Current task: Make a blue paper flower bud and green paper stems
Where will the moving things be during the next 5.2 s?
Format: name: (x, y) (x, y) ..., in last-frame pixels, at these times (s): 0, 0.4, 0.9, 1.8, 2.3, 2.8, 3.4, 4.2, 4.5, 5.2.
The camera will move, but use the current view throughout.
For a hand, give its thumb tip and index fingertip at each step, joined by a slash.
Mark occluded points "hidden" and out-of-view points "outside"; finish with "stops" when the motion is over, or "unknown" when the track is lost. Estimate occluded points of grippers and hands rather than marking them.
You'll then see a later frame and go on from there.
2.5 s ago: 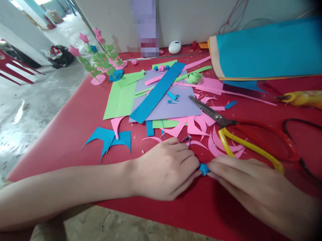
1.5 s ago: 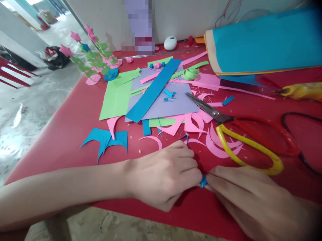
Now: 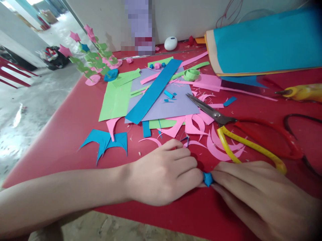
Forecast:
small blue paper star: (208, 179) (207, 182) (204, 179) (204, 182) (207, 187) (206, 180) (205, 182) (207, 193) (208, 189) (213, 178)
left hand: (202, 181)/(192, 182) (202, 182)/(191, 183) (187, 181)/(188, 187) (203, 189)/(193, 185) (207, 198)/(195, 187) (203, 184)/(198, 177) (199, 185)/(188, 190) (192, 191)/(189, 199) (213, 209)/(191, 191) (215, 193)/(200, 176)
right hand: (227, 190)/(210, 183) (222, 189)/(208, 187) (216, 188)/(205, 189) (218, 192)/(209, 186) (230, 192)/(211, 194) (227, 195)/(212, 198) (233, 190)/(215, 198) (223, 196)/(218, 211) (220, 197)/(214, 194) (218, 180)/(212, 176)

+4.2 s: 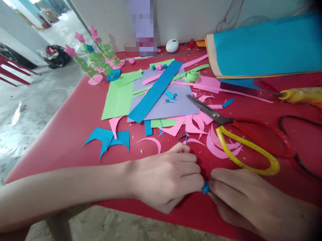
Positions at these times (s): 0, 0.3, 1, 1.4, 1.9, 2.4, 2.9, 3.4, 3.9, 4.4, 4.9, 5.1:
small blue paper star: (206, 188) (207, 184) (211, 173) (208, 168) (203, 164) (202, 166) (201, 166) (197, 166) (191, 162) (201, 167) (200, 179) (203, 181)
left hand: (192, 186)/(189, 194) (212, 201)/(191, 186) (213, 186)/(199, 171) (206, 176)/(198, 166) (203, 166)/(191, 164) (197, 164)/(186, 167) (192, 161)/(184, 171) (190, 165)/(187, 174) (193, 170)/(194, 158) (197, 169)/(203, 161) (204, 187)/(190, 175) (200, 188)/(189, 181)
right hand: (221, 190)/(216, 205) (218, 192)/(212, 189) (216, 175)/(211, 171) (220, 171)/(209, 163) (224, 173)/(210, 176) (221, 177)/(208, 182) (215, 172)/(209, 185) (213, 182)/(199, 185) (215, 168)/(208, 167) (217, 168)/(204, 168) (217, 187)/(203, 181) (213, 184)/(201, 180)

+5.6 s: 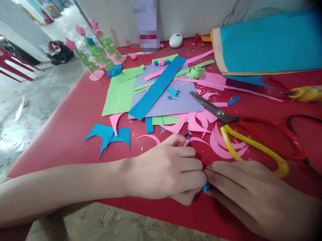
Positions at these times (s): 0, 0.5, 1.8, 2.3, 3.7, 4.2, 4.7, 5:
small blue paper star: (206, 187) hidden (203, 165) (204, 168) (206, 176) (205, 172) (204, 174) (203, 174)
left hand: (198, 177)/(186, 186) (194, 179)/(188, 192) (197, 164)/(190, 165) (194, 168)/(192, 173) (204, 179)/(199, 173) (200, 174)/(192, 172) (196, 177)/(187, 181) (197, 174)/(185, 178)
right hand: (225, 185)/(210, 190) (227, 184)/(210, 191) (233, 178)/(211, 180) (225, 179)/(206, 184) (218, 184)/(210, 182) (225, 180)/(209, 185) (221, 177)/(207, 181) (221, 179)/(206, 181)

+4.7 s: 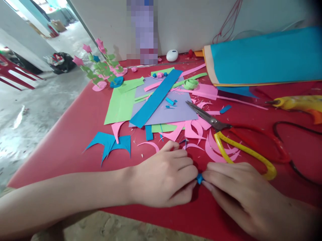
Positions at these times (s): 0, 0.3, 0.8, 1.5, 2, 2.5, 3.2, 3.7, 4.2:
left hand: (193, 181)/(185, 186) (194, 179)/(183, 183) (188, 175)/(179, 183) (189, 175)/(181, 184) (194, 180)/(184, 184) (196, 177)/(181, 181) (190, 173)/(183, 183) (189, 174)/(182, 184) (196, 180)/(187, 184)
right hand: (215, 181)/(203, 185) (215, 183)/(202, 186) (213, 179)/(205, 192) (209, 179)/(201, 187) (217, 190)/(208, 188) (218, 186)/(209, 192) (221, 186)/(211, 203) (212, 184)/(207, 199) (214, 188)/(208, 187)

